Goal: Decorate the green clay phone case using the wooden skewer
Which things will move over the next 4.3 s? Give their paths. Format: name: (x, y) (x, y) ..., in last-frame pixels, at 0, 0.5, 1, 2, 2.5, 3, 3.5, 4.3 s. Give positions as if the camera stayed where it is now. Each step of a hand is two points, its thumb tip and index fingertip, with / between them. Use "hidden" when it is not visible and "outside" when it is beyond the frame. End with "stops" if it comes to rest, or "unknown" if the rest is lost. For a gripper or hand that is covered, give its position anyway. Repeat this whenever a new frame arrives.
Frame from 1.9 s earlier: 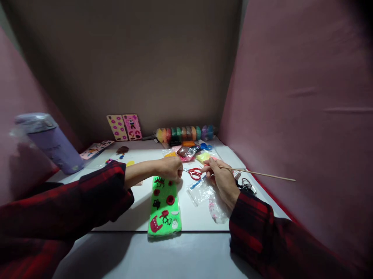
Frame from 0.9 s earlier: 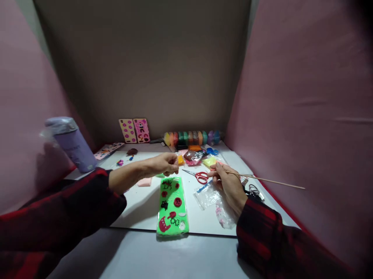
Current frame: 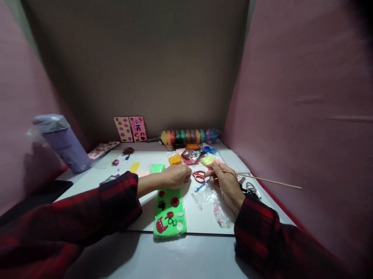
wooden skewer: (254, 178) (256, 180) (257, 180) (247, 172) (243, 174) (244, 175) (246, 179) (240, 175)
left hand: (183, 180)/(186, 182) (124, 134)/(122, 132) (116, 158)/(113, 161) (166, 173)/(165, 177) (198, 179)/(191, 186) (198, 180)/(189, 188) (194, 181)/(193, 186) (180, 166)/(182, 168)
right hand: (211, 161)/(208, 166) (210, 164)/(206, 168) (209, 164)/(206, 167) (205, 168)/(204, 176) (203, 172)/(201, 179) (202, 173)/(201, 180) (201, 175)/(201, 183) (207, 170)/(200, 174)

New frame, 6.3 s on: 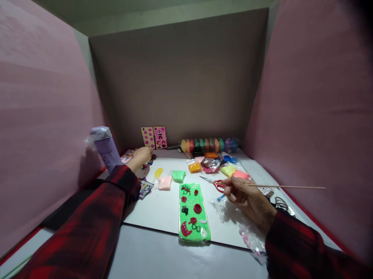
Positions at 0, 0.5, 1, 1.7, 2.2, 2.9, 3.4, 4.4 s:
left hand: (154, 155)/(152, 154) (156, 155)/(155, 154) (154, 165)/(155, 165) (154, 166)/(157, 167) (160, 168)/(162, 168) (154, 169)/(153, 171) (155, 167)/(154, 169) (150, 179)/(152, 181)

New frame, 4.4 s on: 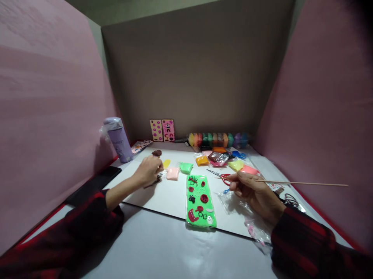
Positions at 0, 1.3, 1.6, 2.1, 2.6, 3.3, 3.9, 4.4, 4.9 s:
wooden skewer: (284, 183) (285, 182) (285, 182) (287, 183) (284, 184) (282, 185) (283, 185) (283, 183) (290, 229)
colorful sticker sheet: (152, 176) (152, 176) (152, 176) (152, 176) (151, 175) (142, 164) (143, 162) (147, 165) (147, 165)
flat yellow oval piece: (167, 164) (167, 164) (159, 161) stops
left hand: (159, 168)/(160, 170) (164, 164)/(160, 164) (157, 161)/(156, 161) (151, 175)/(149, 169) (151, 177)/(143, 171) (145, 165)/(143, 162) (143, 160)/(141, 164) (138, 159)/(137, 165) (176, 177)/(180, 176)
right hand: (238, 171)/(229, 177) (238, 171)/(228, 178) (238, 172)/(228, 178) (237, 173)/(227, 178) (237, 173)/(228, 180) (235, 173)/(227, 180) (235, 173)/(227, 180) (237, 173)/(227, 180) (222, 195)/(215, 197)

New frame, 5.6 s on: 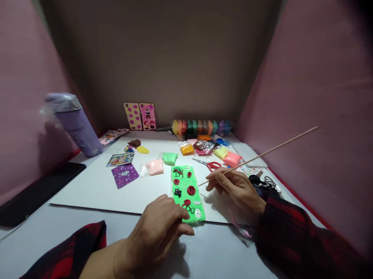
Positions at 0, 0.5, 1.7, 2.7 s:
left hand: (192, 227)/(190, 224) (174, 206)/(187, 199) (168, 180)/(171, 185) (168, 179)/(169, 181)

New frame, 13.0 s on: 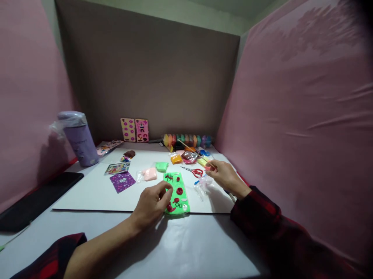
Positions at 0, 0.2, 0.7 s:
wooden skewer: (201, 157) (196, 144) (233, 186)
left hand: (171, 190)/(171, 195) (160, 180)/(163, 179) (164, 178)/(162, 184)
right hand: (205, 171)/(207, 172) (201, 159)/(198, 169) (205, 178)/(194, 179)

